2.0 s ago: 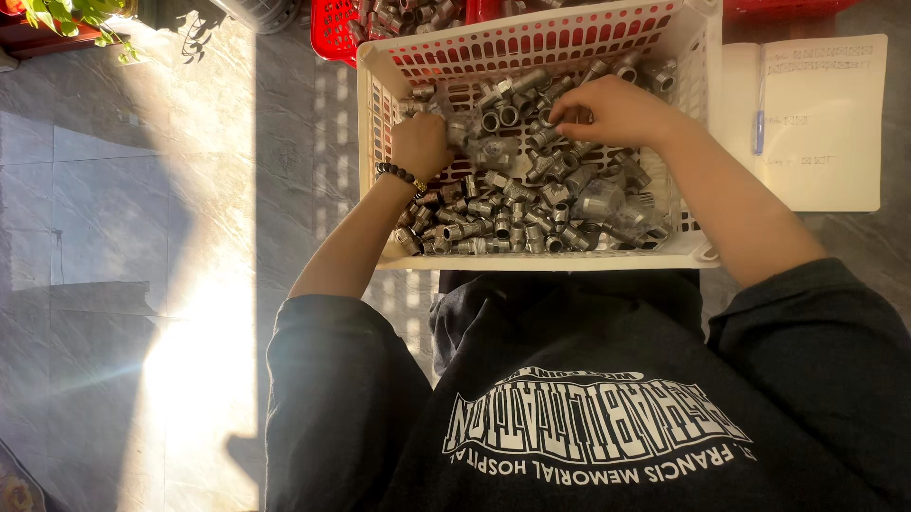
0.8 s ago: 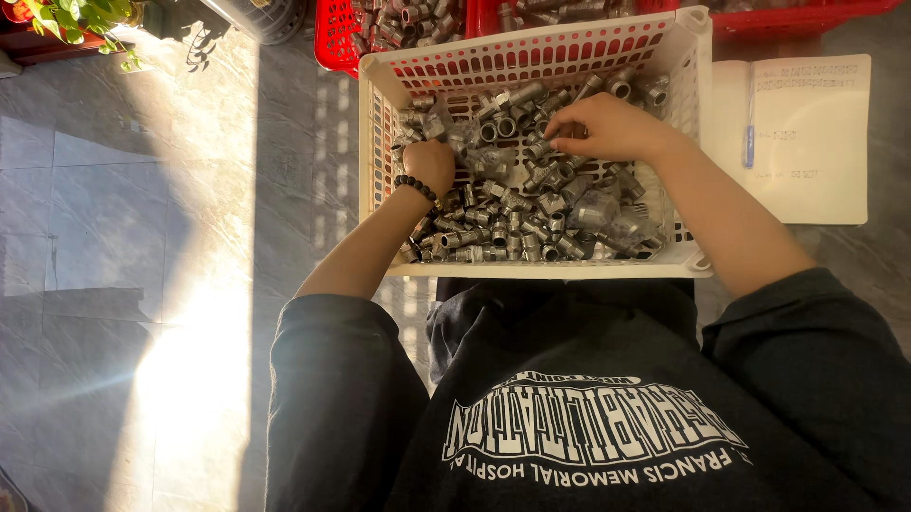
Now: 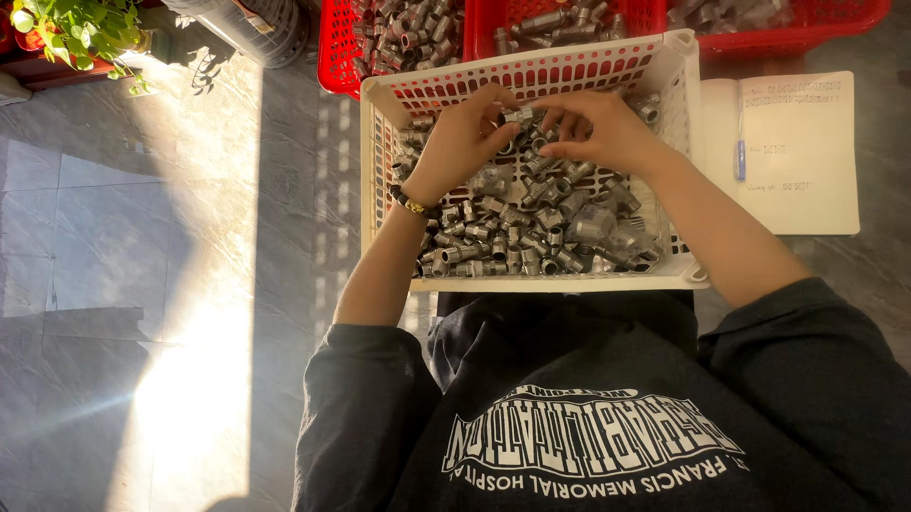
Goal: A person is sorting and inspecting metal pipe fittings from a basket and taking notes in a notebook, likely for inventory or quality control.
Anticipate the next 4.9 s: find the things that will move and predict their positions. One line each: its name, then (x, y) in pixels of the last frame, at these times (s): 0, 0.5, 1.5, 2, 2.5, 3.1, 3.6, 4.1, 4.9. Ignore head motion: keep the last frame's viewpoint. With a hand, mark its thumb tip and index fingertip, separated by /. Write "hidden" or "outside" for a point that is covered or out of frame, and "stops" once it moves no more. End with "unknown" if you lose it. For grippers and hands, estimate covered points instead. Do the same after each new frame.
silver metal pipe fitting: (518, 115) (552, 109) (557, 132) (552, 116) (549, 124) (552, 131) (553, 113) (557, 118) (584, 77)
left hand: (517, 127)/(516, 110) (548, 127)/(550, 96) (549, 144)/(560, 110) (546, 132)/(544, 99) (551, 135)/(549, 108) (558, 140)/(556, 113) (542, 124)/(542, 95) (543, 128)/(542, 120) (454, 69)/(530, 72)
right hand: (543, 158)/(531, 111) (554, 127)/(557, 96) (543, 150)/(548, 117) (556, 137)/(562, 100) (549, 142)/(556, 108) (551, 133)/(555, 115) (554, 130)/(563, 96) (563, 134)/(565, 113) (604, 80)/(589, 94)

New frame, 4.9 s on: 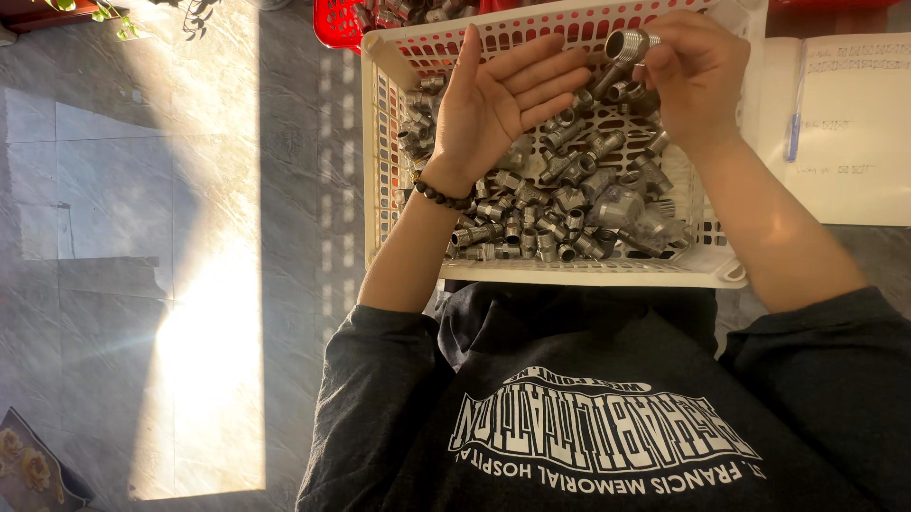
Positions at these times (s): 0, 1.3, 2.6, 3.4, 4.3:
blue and silver pen: (796, 122) (796, 122) (809, 81) outside outside
left hand: (471, 36)/(564, 40) outside (573, 246)/(575, 228) stops
right hand: (656, 53)/(631, 65) (573, 100)/(577, 104) (795, 94)/(815, 90) outside outside

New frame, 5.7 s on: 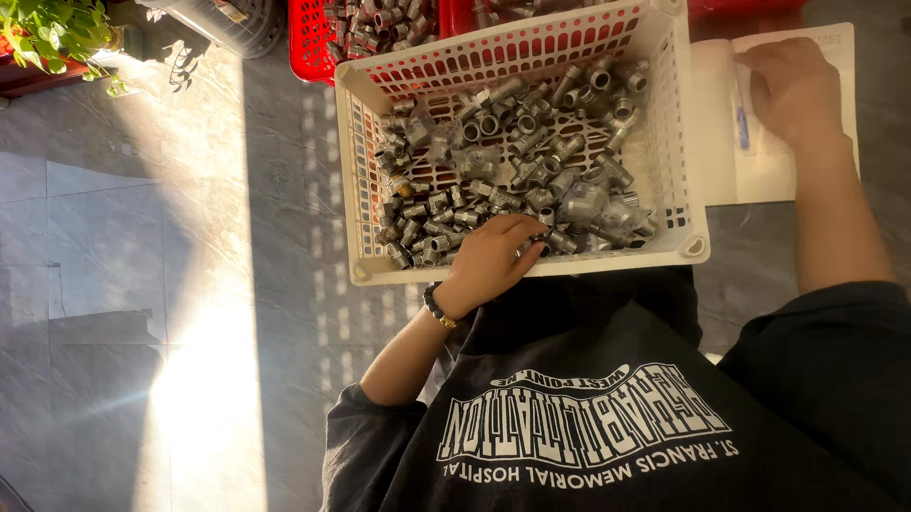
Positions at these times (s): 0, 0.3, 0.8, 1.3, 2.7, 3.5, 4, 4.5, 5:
left hand: (537, 243)/(540, 226) (472, 194)/(484, 177) (380, 138)/(387, 137) (391, 143)/(396, 144) (510, 100)/(514, 62) (514, 91)/(516, 54) (531, 98)/(529, 64) (532, 106)/(534, 69) (516, 96)/(511, 57)
right hand: (766, 76)/(738, 59) (751, 47)/(734, 40) (561, 79)/(555, 74) (532, 134)/(534, 129) (523, 100)/(526, 65) (524, 90)/(531, 60) (520, 96)/(528, 64) (514, 95)/(518, 67) (524, 96)/(530, 61)

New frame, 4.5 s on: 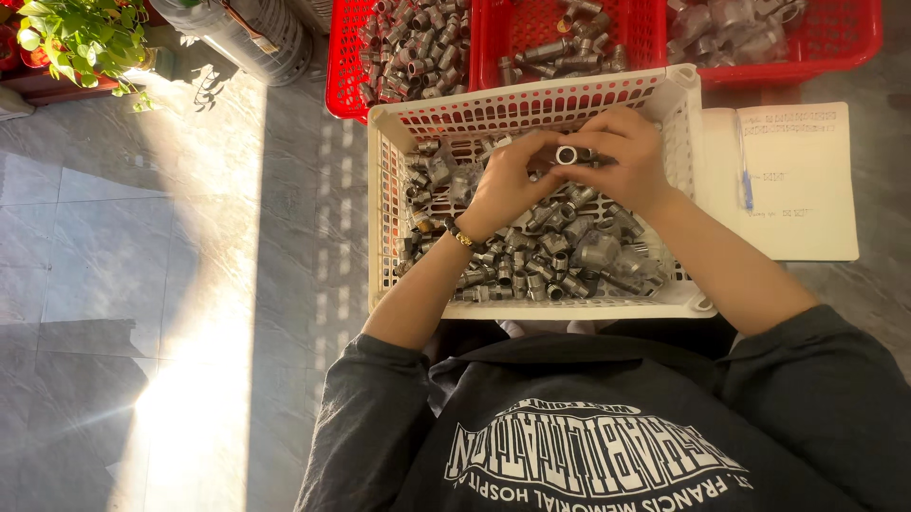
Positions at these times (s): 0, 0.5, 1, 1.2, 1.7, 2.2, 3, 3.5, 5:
silver metal pipe fitting: (568, 155) (561, 148) (558, 153) (563, 145) (563, 145) (551, 141) hidden hidden hidden
blue and silver pen: (746, 176) (746, 176) (746, 176) (746, 176) (746, 176) (746, 176) (746, 176) hidden (894, 151)
left hand: (565, 170)/(570, 138) (555, 163)/(554, 129) (564, 166)/(567, 137) (552, 162)/(554, 129) (552, 160)/(554, 142) (538, 149)/(535, 118) (420, 57)/(409, 66) (572, 290)/(577, 270) (572, 299)/(572, 287)
right hand: (551, 161)/(557, 137) (560, 162)/(568, 132) (558, 167)/(560, 138) (564, 163)/(568, 131) (566, 159)/(569, 139) (553, 155)/(556, 122) (562, 154)/(562, 125) (614, 141)/(609, 110) (889, 124)/(882, 124)

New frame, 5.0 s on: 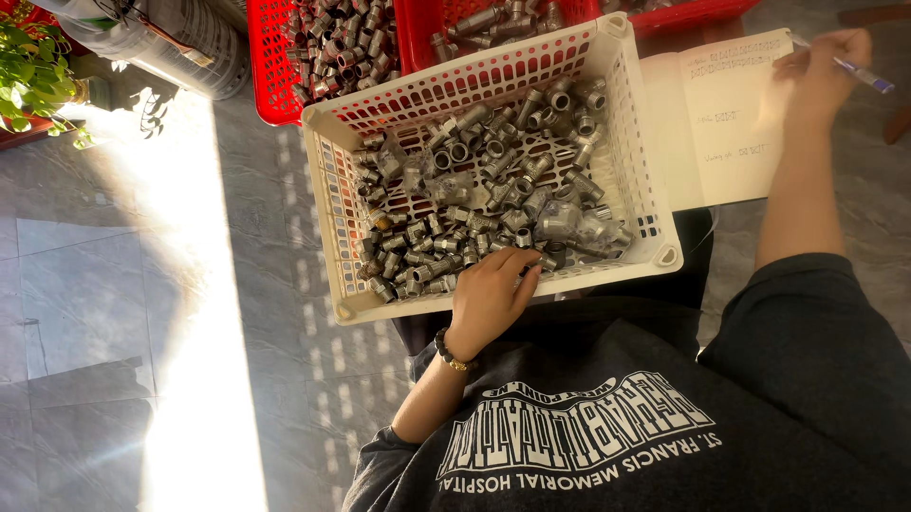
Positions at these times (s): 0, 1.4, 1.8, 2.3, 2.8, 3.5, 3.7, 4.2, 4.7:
blue and silver pen: (841, 63) (843, 76) (721, 92) (678, 116) stops
left hand: (536, 269)/(536, 256) (536, 268)/(537, 258) (537, 267)/(537, 257) (533, 267)/(537, 257) (379, 181)/(390, 168) (356, 176)/(368, 187) (385, 164)/(385, 132) (465, 124)/(466, 98) (468, 134)/(468, 104)
right hand: (834, 35)/(828, 36) (821, 43)/(828, 61) (722, 66)/(713, 55) (711, 71)/(685, 61) unknown

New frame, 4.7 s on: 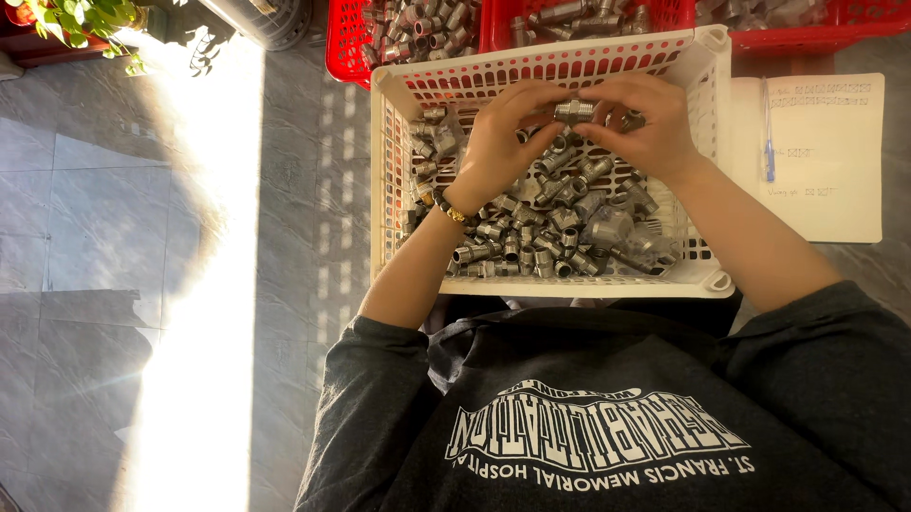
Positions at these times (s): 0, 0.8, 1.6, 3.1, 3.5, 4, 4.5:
left hand: (559, 124)/(570, 92) (565, 123)/(572, 88) (566, 120)/(571, 86) outside (430, 2)/outside (585, 269)/(586, 249) (581, 268)/(583, 260)
right hand: (574, 128)/(579, 99) (576, 132)/(586, 95) (582, 126)/(589, 89) (576, 99)/(573, 77) (579, 98)/(575, 92) (723, 42)/(715, 36) (749, 138)/(765, 128)

